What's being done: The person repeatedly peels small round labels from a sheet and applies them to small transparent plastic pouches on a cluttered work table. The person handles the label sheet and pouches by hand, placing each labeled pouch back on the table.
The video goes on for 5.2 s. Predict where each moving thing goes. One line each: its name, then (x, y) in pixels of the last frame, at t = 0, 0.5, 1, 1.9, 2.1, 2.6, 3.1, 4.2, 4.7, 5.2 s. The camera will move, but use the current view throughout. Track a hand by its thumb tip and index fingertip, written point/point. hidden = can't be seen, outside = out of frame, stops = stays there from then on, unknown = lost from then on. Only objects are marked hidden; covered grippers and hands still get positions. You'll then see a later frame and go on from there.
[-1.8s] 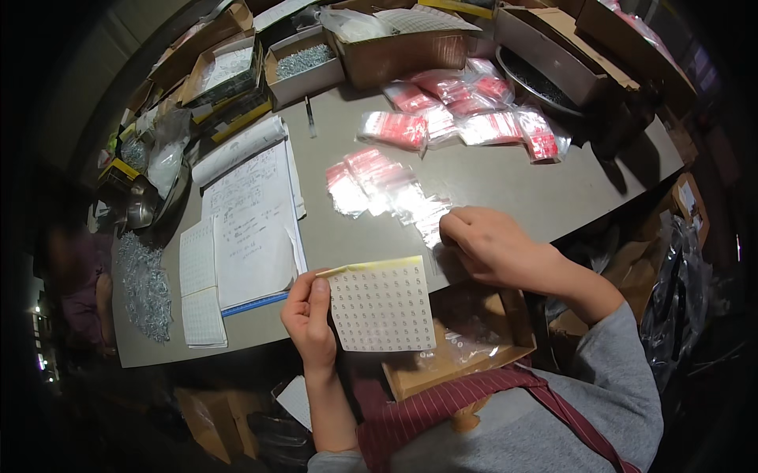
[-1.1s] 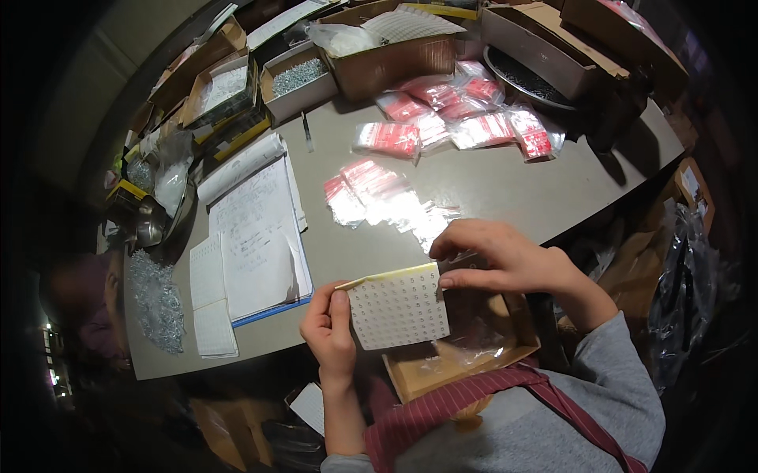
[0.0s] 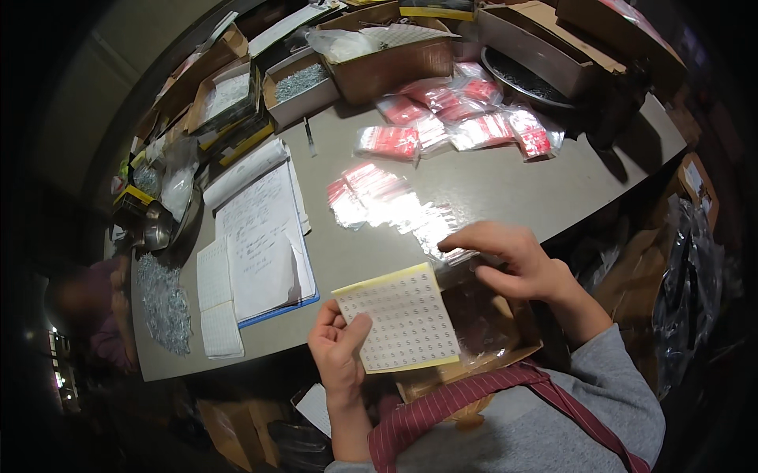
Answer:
white label sheet with yellow backing: (400, 320) (399, 327) (415, 337) (442, 335) (439, 327) (441, 332) (440, 338) (432, 320) (456, 325) (453, 329)
small clear plastic pouch: hidden hidden hidden hidden hidden hidden hidden (456, 240) (468, 218) (491, 258)
left hand: (361, 315)/(352, 295) (362, 319)/(348, 297) (378, 325)/(364, 298) (407, 333)/(411, 312) (368, 321)/(379, 296) (417, 322)/(411, 309) (422, 321)/(423, 315) (410, 310)/(408, 303) (450, 307)/(446, 300) (448, 308)/(441, 300)
right hand: (484, 272)/(451, 246) (500, 294)/(470, 268) (478, 314)/(438, 294) (480, 292)/(452, 289) (498, 297)/(462, 300) (462, 305)/(454, 289) (457, 318)/(444, 302) (456, 224)/(458, 216) (473, 210)/(477, 207) (500, 257)/(506, 231)

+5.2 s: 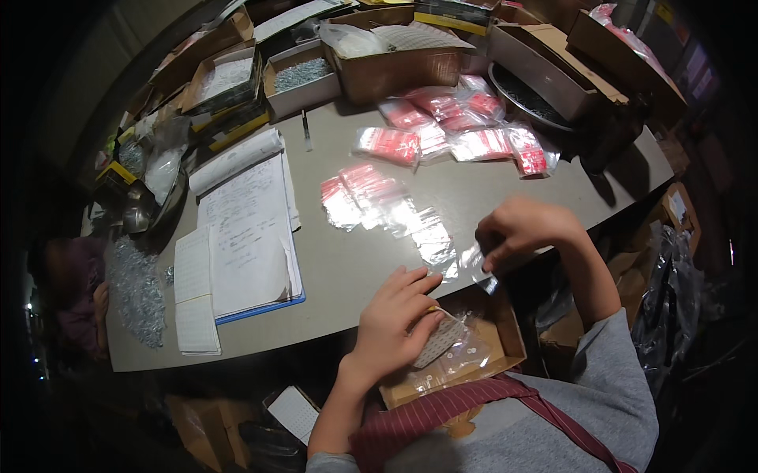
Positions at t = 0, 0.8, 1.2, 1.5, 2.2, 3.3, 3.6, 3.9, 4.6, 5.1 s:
white label sheet with yellow backing: (442, 337) (437, 339) (418, 334) (425, 336) (421, 346) (456, 355) (451, 356) (451, 333) (450, 341) (448, 341)
small clear plastic pouch: (442, 260) (430, 261) (454, 297) hidden hidden hidden hidden hidden hidden hidden
small clear plastic pouch: hidden hidden (438, 252) (438, 252) (438, 252) (437, 260) (450, 285) hidden hidden hidden
small clear plastic pouch: hidden hidden hidden hidden hidden hidden (432, 239) (429, 244) (416, 246) (427, 252)
left hand: (437, 316)/(431, 307) (436, 313)/(428, 303) (379, 318)/(389, 305) (395, 312)/(395, 311) (397, 298)/(391, 318) (456, 321)/(451, 314) (436, 329)/(431, 327) (441, 286)/(432, 282) (444, 295)/(436, 292) (439, 302)/(440, 273)
right hand: (490, 268)/(496, 243) (436, 258)/(440, 242) (474, 301)/(472, 286) (448, 307)/(431, 281) (433, 321)/(418, 297) (442, 262)/(452, 246) (460, 287)/(468, 260) (438, 231)/(437, 221) (434, 239)/(438, 222) (446, 247)/(450, 234)

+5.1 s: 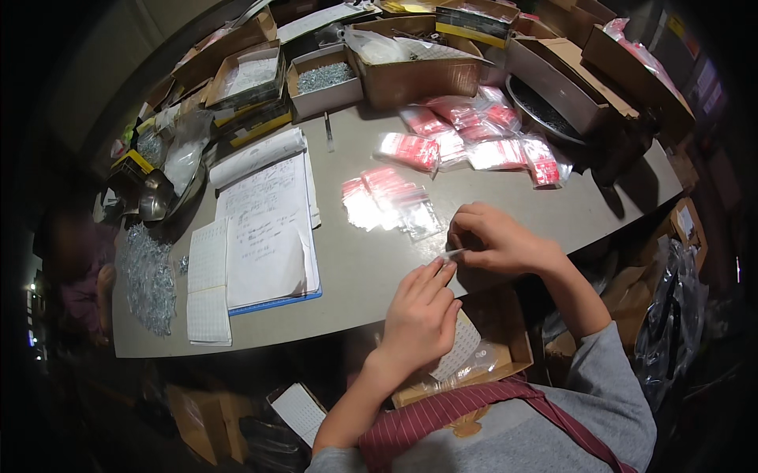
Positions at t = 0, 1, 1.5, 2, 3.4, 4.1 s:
white label sheet with yellow backing: (459, 343) (386, 336) (437, 331) (431, 329) (455, 343) (437, 320)
small clear plastic pouch: (444, 254) (457, 316) hidden hidden hidden hidden
left hand: (453, 304)/(455, 276) (327, 298)/(337, 301) (397, 297)/(400, 299) (392, 282)/(404, 288) (422, 304)/(424, 302) (398, 307)/(403, 290)
right hand: (462, 251)/(466, 239) (470, 281)/(464, 268) (427, 300)/(424, 284) (421, 294)/(410, 276) (470, 265)/(479, 201) (464, 284)/(448, 272)

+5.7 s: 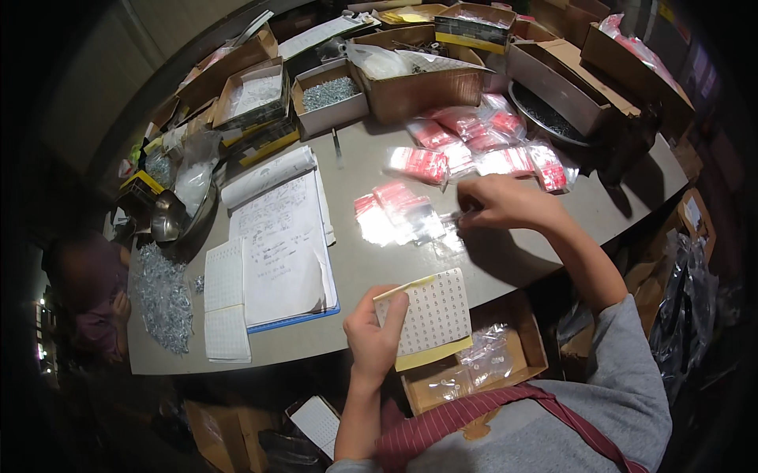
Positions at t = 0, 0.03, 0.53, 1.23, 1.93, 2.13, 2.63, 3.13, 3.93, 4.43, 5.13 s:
white label sheet with yellow backing: (426, 316) (427, 316) (420, 315) (389, 312) (431, 322) (432, 324) (431, 326) (428, 319) (418, 319) (418, 319) (423, 324)
small clear plastic pouch: hidden hidden hidden hidden (466, 234) (466, 234) (466, 234) (456, 243) (451, 255) (485, 328) hidden
left hand: (401, 296)/(401, 292) (401, 296)/(401, 292) (382, 298)/(383, 291) (345, 297)/(348, 291) (402, 306)/(400, 303) (409, 305)/(404, 303) (406, 298)/(399, 297) (400, 297)/(396, 297) (382, 298)/(384, 295) (378, 299)/(379, 297) (389, 303)/(387, 301)
right hand: (465, 226)/(472, 209) (459, 229)/(465, 214) (462, 230)/(457, 190) (436, 254)/(425, 214) (473, 297)/(451, 271) (461, 300)/(453, 281) (459, 299)/(451, 284) (476, 237)/(479, 234) (454, 231)/(454, 219) (497, 313)/(489, 283) (457, 289)/(449, 270)

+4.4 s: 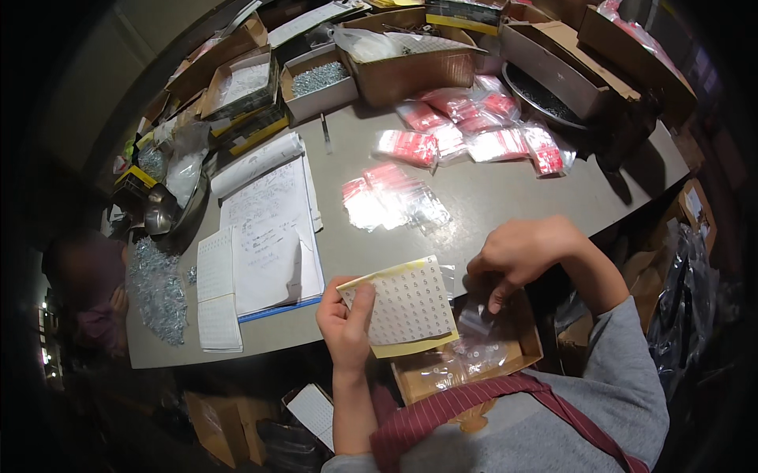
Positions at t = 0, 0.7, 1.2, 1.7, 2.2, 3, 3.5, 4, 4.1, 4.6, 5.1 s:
white label sheet with yellow backing: (406, 306) (412, 311) (408, 310) (409, 302) (396, 297) (409, 304) (415, 296) (418, 303) (419, 302) (429, 311) (427, 311)
small clear plastic pouch: hidden (432, 213) (432, 213) (429, 219) (471, 278) hidden hidden hidden hidden hidden hidden
left hand: (365, 286)/(367, 284) (376, 290)/(375, 288) (375, 287)/(376, 285) (375, 283)/(374, 281) (350, 286)/(353, 284) (363, 283)/(367, 267) (374, 298)/(384, 283) (391, 294)/(375, 265) (394, 292)/(378, 268) (396, 287)/(392, 287) (394, 276)/(388, 285)
right hand: (489, 301)/(482, 269) (446, 275)/(439, 255) (453, 275)/(439, 257) (438, 202)/(439, 196) (478, 266)/(459, 206) (446, 268)/(413, 249) (444, 270)/(421, 259) (467, 289)/(436, 281) (472, 290)/(432, 260) (429, 280)/(425, 263) (430, 278)/(422, 267)

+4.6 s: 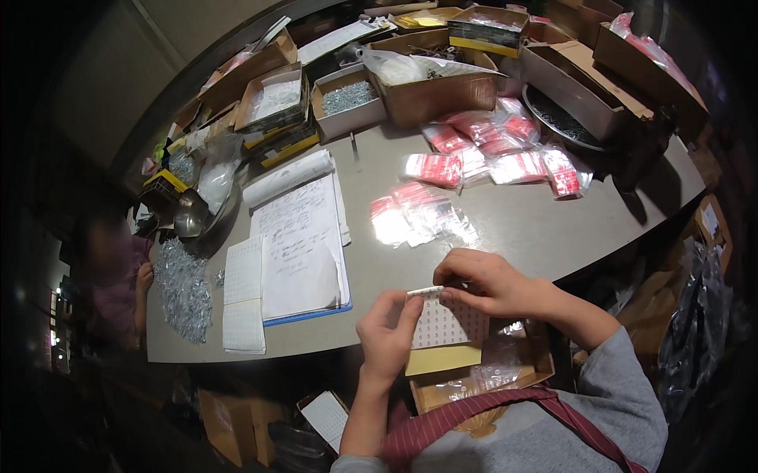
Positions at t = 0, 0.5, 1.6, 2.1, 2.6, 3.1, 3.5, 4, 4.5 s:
white label sheet with yellow backing: (447, 324) (445, 325) (439, 306) (395, 309) (444, 309) (439, 325) (443, 336) (448, 317) (440, 298)
left hand: (416, 300)/(413, 300) (416, 291)/(409, 298) (399, 286)/(397, 272) (343, 291)/(345, 278) (400, 294)/(398, 289) (407, 292)/(406, 293) (402, 284)/(404, 295) (403, 284)/(406, 290) (377, 287)/(385, 293)
right hand: (448, 295)/(445, 279) (449, 294)/(442, 283) (449, 221)/(448, 209) (503, 260)/(517, 239) (491, 271)/(489, 255) (435, 300)/(421, 279) (436, 308)/(424, 293) (460, 226)/(465, 211) (449, 219)/(448, 203)

